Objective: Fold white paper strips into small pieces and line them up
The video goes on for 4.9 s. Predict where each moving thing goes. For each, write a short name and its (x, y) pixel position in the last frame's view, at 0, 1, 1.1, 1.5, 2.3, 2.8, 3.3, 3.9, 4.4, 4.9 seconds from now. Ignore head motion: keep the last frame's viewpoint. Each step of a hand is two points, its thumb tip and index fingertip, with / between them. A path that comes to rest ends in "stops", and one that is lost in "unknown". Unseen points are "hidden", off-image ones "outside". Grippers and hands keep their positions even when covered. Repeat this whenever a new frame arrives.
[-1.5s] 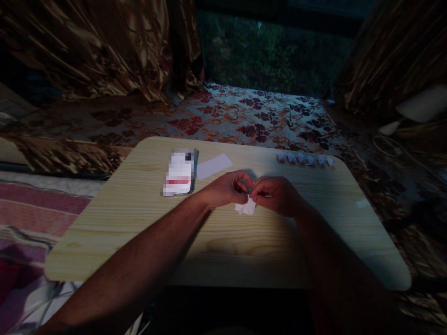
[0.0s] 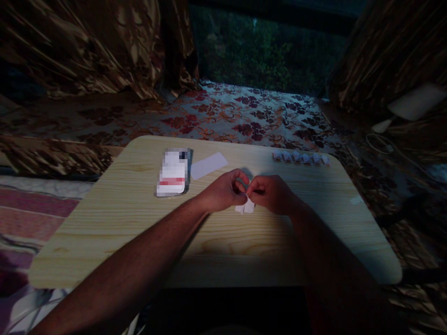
small folded white paper: (246, 205) (248, 200) (249, 201) (249, 197) (248, 195) (245, 191) stops
left hand: (250, 201)/(249, 185) (251, 201)/(250, 184) (251, 200)/(250, 184) (252, 195)/(246, 179) (252, 192)/(246, 180) (250, 189)/(246, 179) stops
right hand: (250, 196)/(248, 195) (250, 193)/(249, 192) (251, 193)/(250, 190) (252, 191)/(250, 182) (253, 189)/(251, 183) (250, 186)/(250, 181) (249, 185)/(251, 179) (248, 184)/(253, 177) (249, 185)/(252, 177) (249, 186)/(250, 177)

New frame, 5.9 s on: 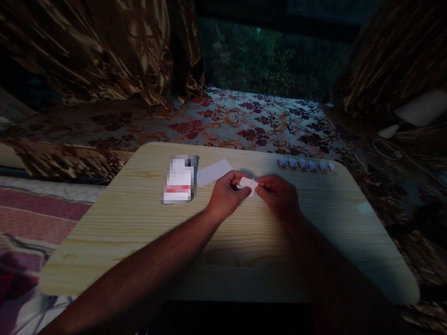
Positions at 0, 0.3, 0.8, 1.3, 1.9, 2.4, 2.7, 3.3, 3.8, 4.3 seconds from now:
left hand: (252, 190)/(248, 181) (251, 189)/(246, 177) (250, 188)/(244, 176) (254, 189)/(251, 188) (252, 190)/(251, 191) (249, 191)/(247, 192) (249, 190)/(247, 192) (251, 187)/(249, 190) (248, 184)/(246, 191) (251, 186)/(250, 188)
right hand: (257, 189)/(257, 183) (256, 190)/(254, 182) (258, 188)/(253, 184) (258, 188)/(258, 189) (258, 190)/(256, 190) (257, 191)/(251, 194) (256, 193)/(251, 196) (256, 193)/(251, 198) (258, 184)/(257, 191) (255, 189)/(255, 194)

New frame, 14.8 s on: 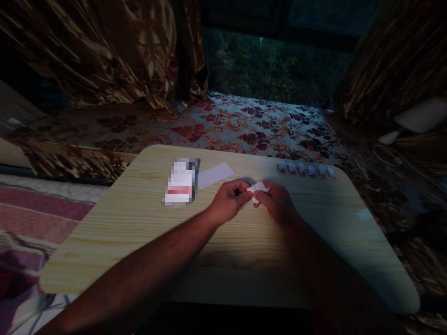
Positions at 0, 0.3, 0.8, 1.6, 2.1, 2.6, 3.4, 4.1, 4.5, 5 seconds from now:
small folded white paper: (257, 189) (258, 189) (259, 191) (255, 191) (256, 190) (249, 185) (245, 184) (248, 189) (251, 190) (252, 192)
left hand: (257, 193)/(252, 197) (256, 192)/(250, 193) (255, 190)/(250, 193) (247, 180)/(250, 187) (254, 194)/(257, 183) (249, 189)/(247, 180) (249, 190)/(241, 180) (250, 189)/(247, 184) stops
right hand: (255, 194)/(253, 196) (255, 193)/(254, 194) (253, 193)/(255, 197) (253, 193)/(253, 190) (252, 195)/(252, 181) (260, 185)/(258, 176) (252, 192)/(253, 181) (255, 192)/(255, 190) stops

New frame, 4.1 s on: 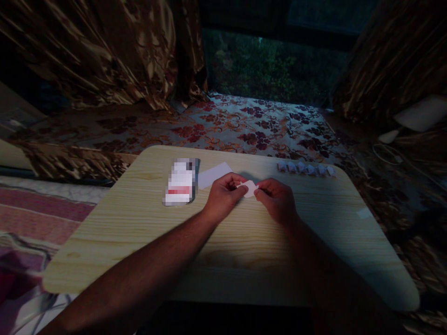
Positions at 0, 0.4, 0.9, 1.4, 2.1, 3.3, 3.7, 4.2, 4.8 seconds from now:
small folded white paper: (248, 188) (250, 190) (251, 191) (251, 191) (252, 194) (252, 197) (250, 194) stops

